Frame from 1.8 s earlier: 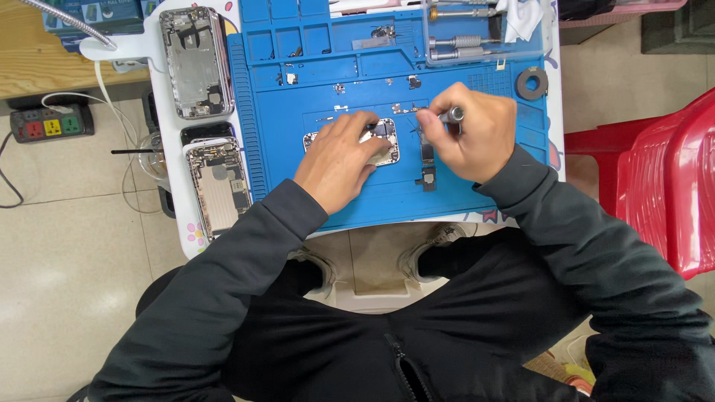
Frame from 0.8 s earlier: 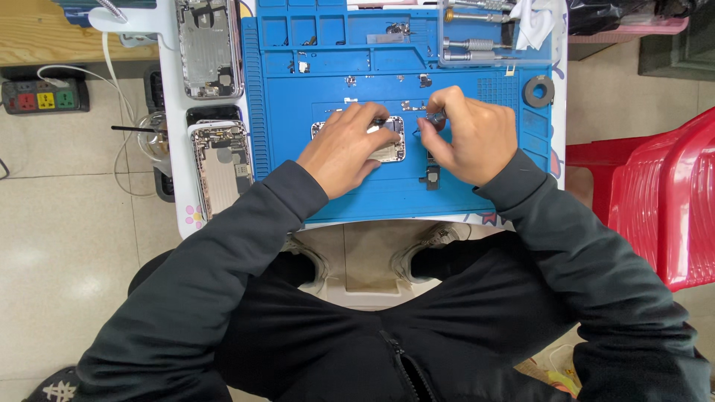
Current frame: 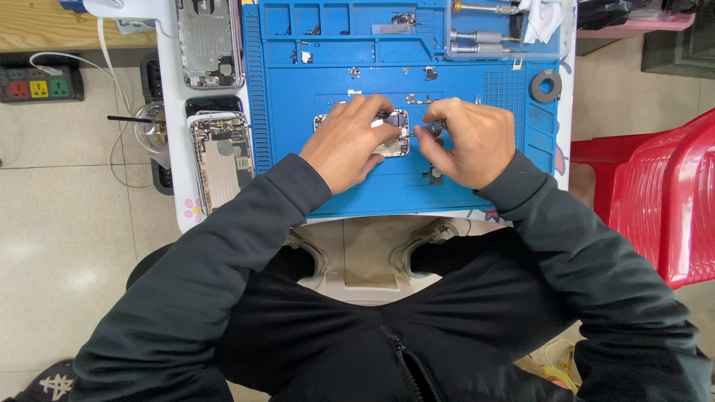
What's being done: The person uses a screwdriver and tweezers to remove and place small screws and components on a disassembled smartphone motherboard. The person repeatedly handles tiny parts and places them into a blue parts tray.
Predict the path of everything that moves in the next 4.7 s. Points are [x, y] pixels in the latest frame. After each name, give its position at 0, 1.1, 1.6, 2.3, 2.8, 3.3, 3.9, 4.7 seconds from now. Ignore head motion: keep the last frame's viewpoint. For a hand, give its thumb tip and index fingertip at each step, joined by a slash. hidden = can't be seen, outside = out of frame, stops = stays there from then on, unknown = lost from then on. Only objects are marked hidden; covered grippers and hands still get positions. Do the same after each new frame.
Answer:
right hand: [419, 124]/[428, 119] [420, 122]/[429, 116] [418, 121]/[428, 124] [409, 110]/[409, 108] [411, 116]/[411, 108] [416, 111]/[409, 108] [413, 118]/[403, 106] [414, 120]/[408, 113]

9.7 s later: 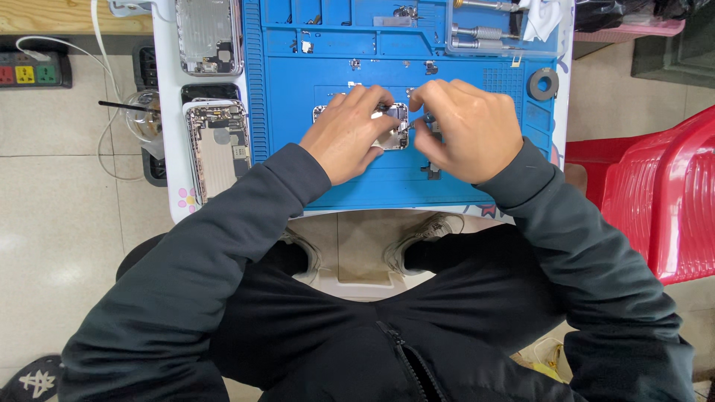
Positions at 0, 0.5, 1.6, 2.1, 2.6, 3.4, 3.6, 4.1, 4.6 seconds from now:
right hand: [417, 115]/[417, 111] [424, 111]/[422, 104] [413, 102]/[421, 99] [418, 109]/[411, 107] [419, 108]/[410, 105] [414, 109]/[416, 97] [410, 107]/[419, 93] [420, 103]/[415, 95] [427, 115]/[421, 101]

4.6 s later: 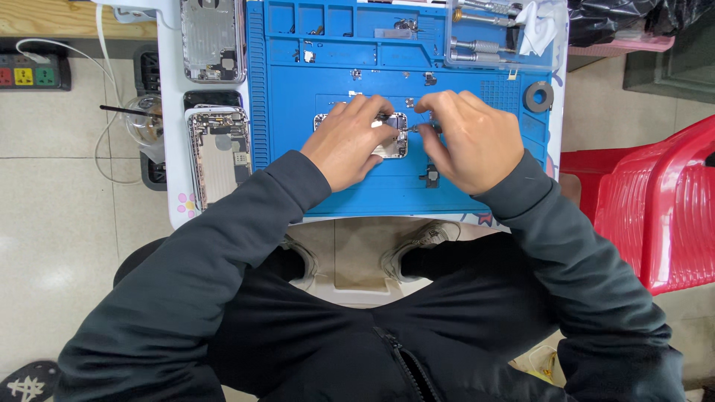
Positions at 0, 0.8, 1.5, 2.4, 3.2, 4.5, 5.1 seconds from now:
light blue precision screwdriver: [432, 127] [446, 121] [486, 100] [476, 105] [553, 139] hidden hidden
curved metal tweezers: hidden hidden hidden hidden [494, 139] [490, 138] [529, 119]
left hand: [375, 159]/[388, 138] [376, 156]/[389, 135] [423, 127]/[427, 110] [418, 119]/[421, 111] [415, 119]/[417, 123] [414, 126]/[419, 127] [412, 125]/[418, 124]
right hand: [426, 124]/[421, 111] [437, 121]/[436, 108] [487, 91]/[496, 86] [478, 95]/[481, 91] [548, 130]/[560, 108] [493, 138]/[500, 139] [517, 112]/[515, 110]

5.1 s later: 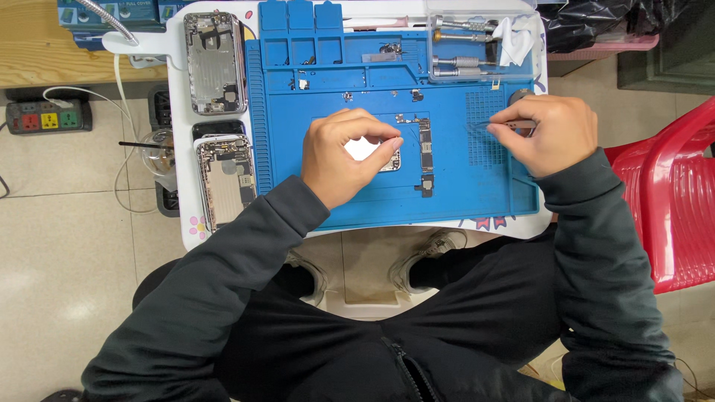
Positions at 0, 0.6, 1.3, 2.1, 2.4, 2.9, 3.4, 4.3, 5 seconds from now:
curved metal tweezers: [511, 125] [499, 128] [466, 161] [463, 163] [464, 165] [462, 168] [425, 194] stops
left hand: [393, 139]/[399, 138] [398, 145]/[404, 143] [399, 150]/[405, 149] [400, 151]/[404, 152] [405, 157]/[408, 151] [406, 159]/[409, 149] [365, 149]/[372, 148] [363, 166]/[363, 157] [362, 166]/[364, 156]
right hand: [496, 120]/[494, 118] [470, 128]/[464, 114] [438, 158]/[436, 156] [434, 157]/[431, 159] [435, 158]/[434, 159] [435, 159]/[433, 161] [409, 191]/[402, 182] stops

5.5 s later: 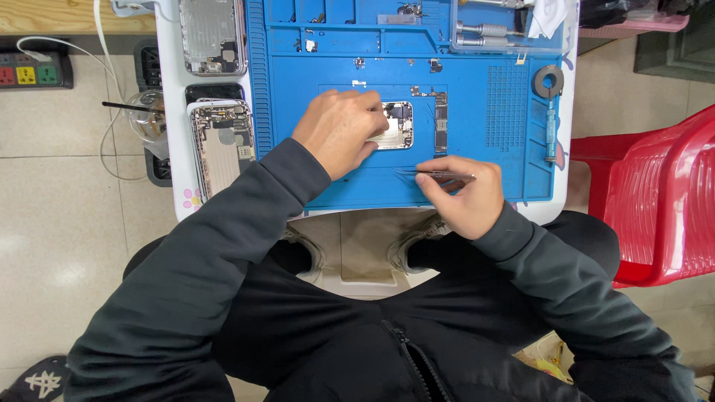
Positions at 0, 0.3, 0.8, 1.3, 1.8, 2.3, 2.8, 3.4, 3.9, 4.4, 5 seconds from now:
light blue precision screwdriver: [551, 131] [551, 131] hidden hidden hidden hidden [551, 127] [552, 111] [482, 116] [446, 109] [440, 111]
curved metal tweezers: [439, 174] [507, 132] [534, 87] [513, 82] [499, 88] stops
left hand: [372, 141]/[377, 130] [374, 141]/[373, 133] [383, 146]/[376, 139] [389, 151]/[386, 140] [390, 152]/[390, 141] [390, 151]/[390, 135] [393, 155]/[392, 129] [393, 156]/[394, 130] [392, 155]/[391, 134] stops
right hand: [421, 172]/[418, 164] [476, 126]/[477, 115] [506, 85]/[499, 78] [498, 93]/[492, 70] [484, 109]/[482, 80] [533, 98]/[545, 103] [543, 120]/[560, 107] [546, 113]/[544, 97] [465, 108]/[471, 108] [427, 96]/[437, 108] [422, 104]/[430, 110]

